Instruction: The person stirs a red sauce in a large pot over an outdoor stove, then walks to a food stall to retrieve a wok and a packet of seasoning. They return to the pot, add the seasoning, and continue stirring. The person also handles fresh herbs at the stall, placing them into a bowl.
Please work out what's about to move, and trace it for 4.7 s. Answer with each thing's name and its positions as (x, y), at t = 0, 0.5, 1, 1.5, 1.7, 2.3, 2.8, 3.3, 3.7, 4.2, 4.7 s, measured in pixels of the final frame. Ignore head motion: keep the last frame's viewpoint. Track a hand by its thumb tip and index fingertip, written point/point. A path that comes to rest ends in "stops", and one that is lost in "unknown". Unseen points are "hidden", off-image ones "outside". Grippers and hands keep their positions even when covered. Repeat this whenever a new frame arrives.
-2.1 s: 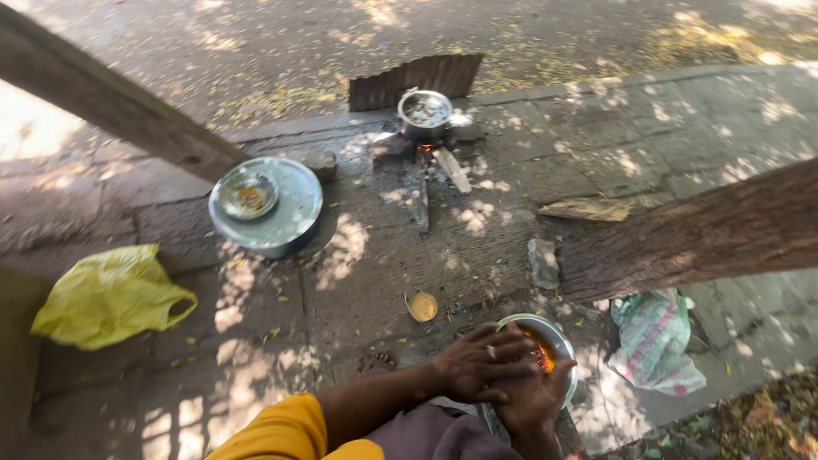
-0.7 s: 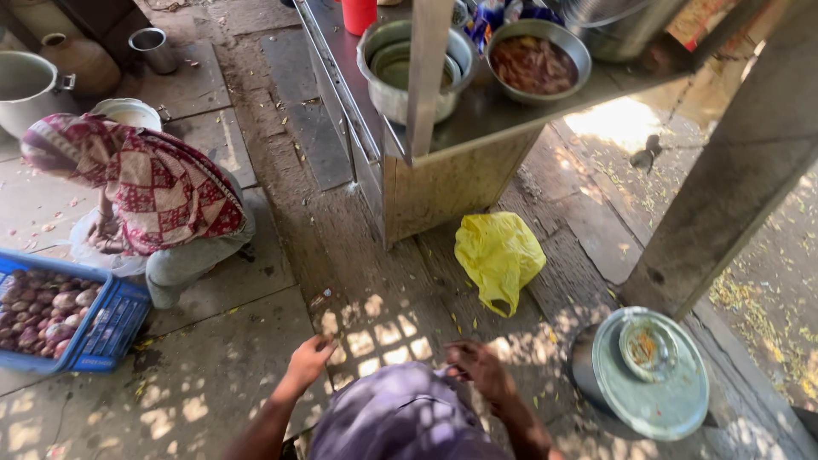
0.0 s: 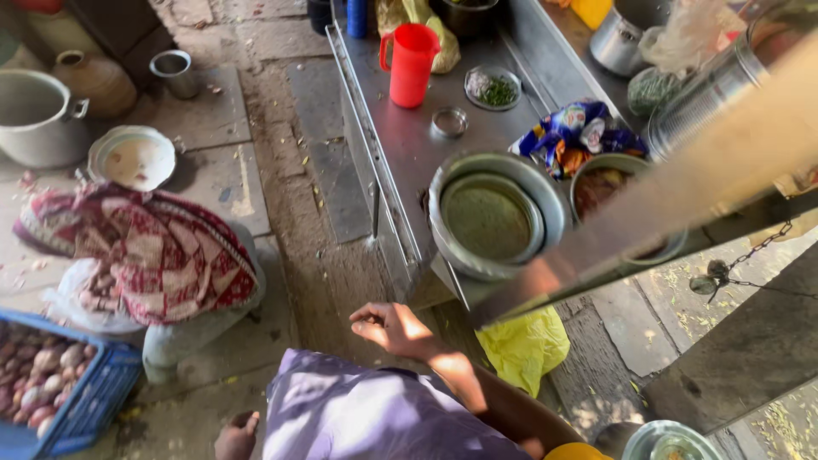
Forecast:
large steel pot: (496, 217) (496, 217) (496, 217) (456, 174) (422, 181) (375, 127) (363, 114) (397, 110) (417, 80) (434, 55) (397, 91)
small steel pot of green paste: (491, 220) (491, 220) (491, 220) (436, 125) (418, 108) (475, 127) (463, 73) stops
dark brown cloth: (426, 202) (426, 202) (426, 202) (426, 202) (426, 202) (426, 202) (451, 230) (425, 159) (439, 136) (416, 177) (469, 250)
left hand: (270, 390)/(261, 392) (234, 312)/(230, 311) (379, 224)/(403, 187) (400, 199)/(416, 154) (380, 189)/(391, 165) (338, 129)/(348, 114) (327, 130)/(336, 114) (357, 128)/(370, 116) (376, 85)/(383, 82) (384, 67)/(399, 68) (334, 88)/(345, 82)
right hand: (358, 330)/(358, 322) (315, 274)/(314, 271) (438, 213)/(472, 230) (392, 169)/(412, 179) (410, 163)/(416, 179) (476, 208)/(482, 223) (462, 233)/(469, 245) (453, 145)/(455, 150) (412, 117)/(428, 108) (421, 161)/(426, 158) (427, 137)/(435, 140)

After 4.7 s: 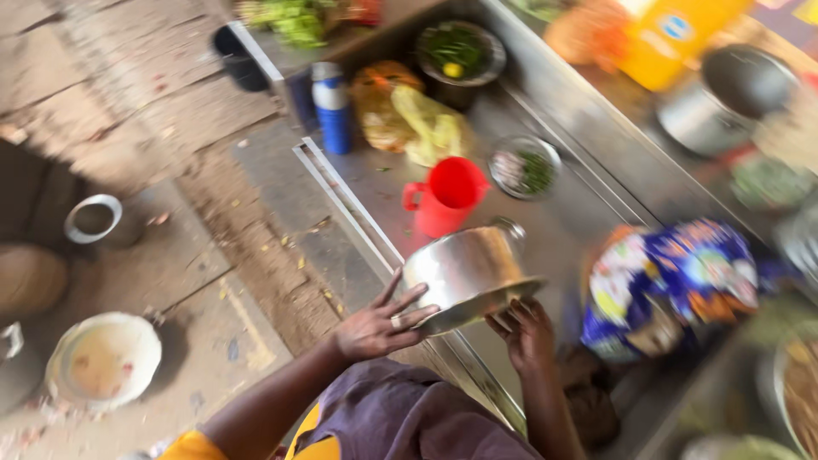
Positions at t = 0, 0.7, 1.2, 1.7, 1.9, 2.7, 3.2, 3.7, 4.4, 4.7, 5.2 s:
large steel pot: (470, 275) (207, 170) (159, 94) (188, 68) (210, 76) (238, 60) outside outside stops
small bunch of mint: (291, 23) (291, 23) (291, 23) (291, 23) outside outside outside outside outside outside outside
left hand: (411, 332)/(429, 327) (92, 183)/(25, 125) (114, 125)/(99, 109) (135, 79)/(132, 63) (156, 76)/(163, 61) (180, 73)/(170, 60) outside outside outside (276, 9)/(288, 23) (257, 9)/(273, 6)
right hand: (516, 307)/(518, 297) (267, 151)/(266, 145) (290, 62)/(308, 22) (393, 30)/outside (385, 43)/outside outside outside outside outside outside outside/(323, 13)

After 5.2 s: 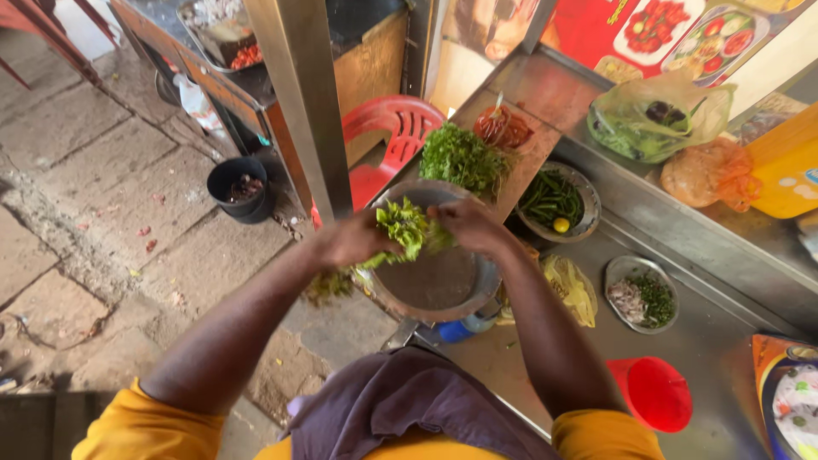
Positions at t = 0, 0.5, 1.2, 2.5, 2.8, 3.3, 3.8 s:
large steel pot: (428, 250) (428, 250) (428, 250) (438, 253) (529, 225) (611, 249) (571, 280)
small bunch of mint: (390, 238) (375, 246) (413, 214) (406, 191) (417, 190) (443, 220) (443, 220)
left hand: (393, 253)/(410, 245) (414, 240)/(406, 234) (424, 237)/(402, 201) (417, 212)/(393, 161) (418, 210)/(409, 167) (478, 218)/(496, 179) (486, 148)/(482, 120)
right hand: (439, 203)/(444, 220) (430, 196)/(432, 204) (437, 212)/(426, 209) (488, 240)/(503, 212) (581, 249)/(587, 240) (655, 299)/(662, 299) (623, 317)/(631, 312)

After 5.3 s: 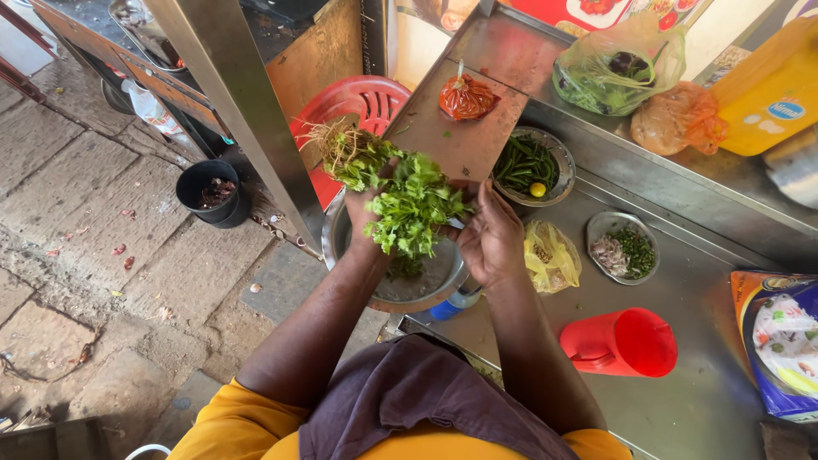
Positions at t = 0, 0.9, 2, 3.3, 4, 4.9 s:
large bunch of coriander: (396, 189) (411, 194) (408, 186) (369, 159) (384, 162) (377, 152)
left hand: (392, 164)/(390, 157) (416, 184)/(405, 165) (406, 176)/(395, 161) (367, 143)/(383, 142) (392, 145)/(396, 139) (377, 129)/(377, 119)
right hand: (491, 187)/(466, 180) (499, 175)/(477, 187) (470, 184)/(453, 189) (463, 212)/(467, 214) (434, 223)/(438, 220) (484, 275)/(488, 260)

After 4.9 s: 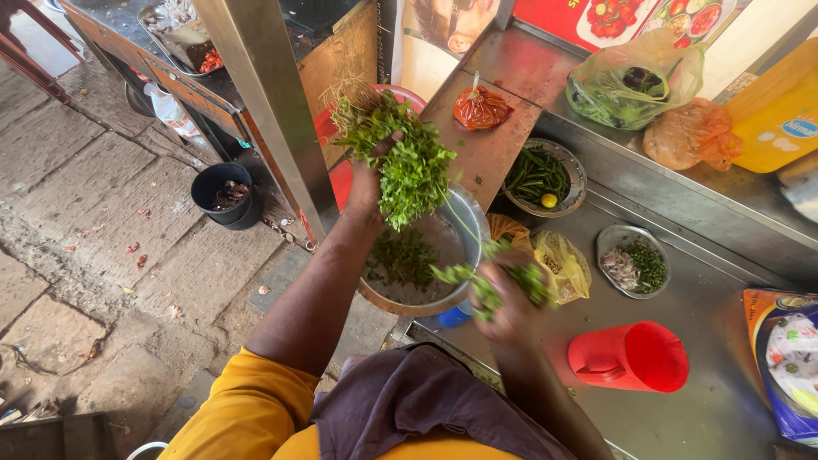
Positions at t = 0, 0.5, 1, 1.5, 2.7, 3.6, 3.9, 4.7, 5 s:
large bunch of coriander: (399, 156) (412, 141) (433, 163) (423, 174) (425, 169) (404, 149) (414, 142) (428, 168) (432, 171)
left hand: (397, 135)/(397, 125) (398, 112)/(414, 110) (410, 158)/(418, 144) (394, 154)/(429, 151) (405, 162)/(407, 148) (378, 138)/(400, 124) (384, 132)/(408, 118) (411, 156)/(433, 153) (413, 158)/(431, 152)
right hand: (499, 281)/(503, 266) (590, 398)/(597, 375) (464, 195)/(476, 191) (468, 199)/(473, 194) (443, 227)/(449, 221) (470, 313)/(480, 304) (448, 349)/(429, 335) (470, 206)/(472, 198) (471, 210)/(474, 198)

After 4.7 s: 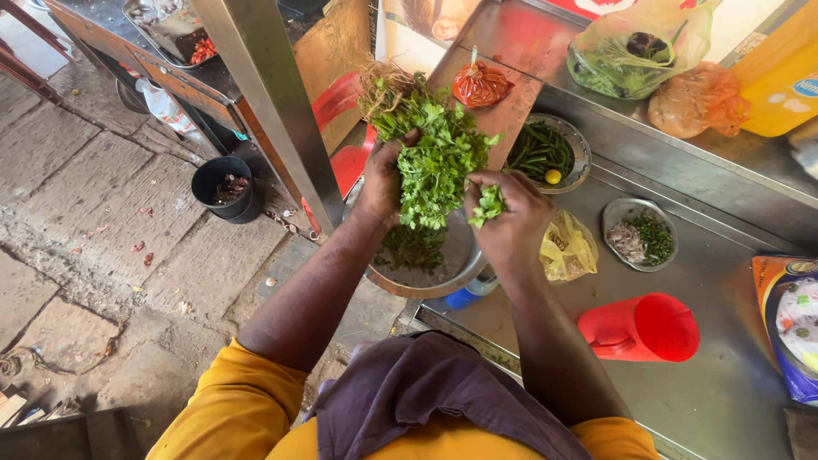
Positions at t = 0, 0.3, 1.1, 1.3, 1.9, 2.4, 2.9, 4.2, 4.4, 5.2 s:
large bunch of coriander: (428, 147) (433, 150) (425, 140) (413, 140) (441, 148) (418, 135) (406, 129) (391, 148) (398, 140) (484, 130)
left hand: (410, 136)/(432, 132) (412, 138)/(430, 131) (395, 134)/(417, 121) (384, 133)/(409, 118) (422, 142)/(422, 123) (390, 126)/(418, 120) (369, 114)/(409, 104) (390, 144)/(415, 142) (401, 136)/(422, 135) (476, 115)/(461, 96)
right hand: (473, 184)/(475, 175) (474, 187)/(476, 174) (490, 227)/(496, 221) (533, 319)/(535, 315) (460, 219)/(461, 224) (478, 291)/(480, 294) (543, 381)/(540, 351) (384, 210)/(431, 190) (413, 178)/(432, 170) (488, 183)/(495, 171)

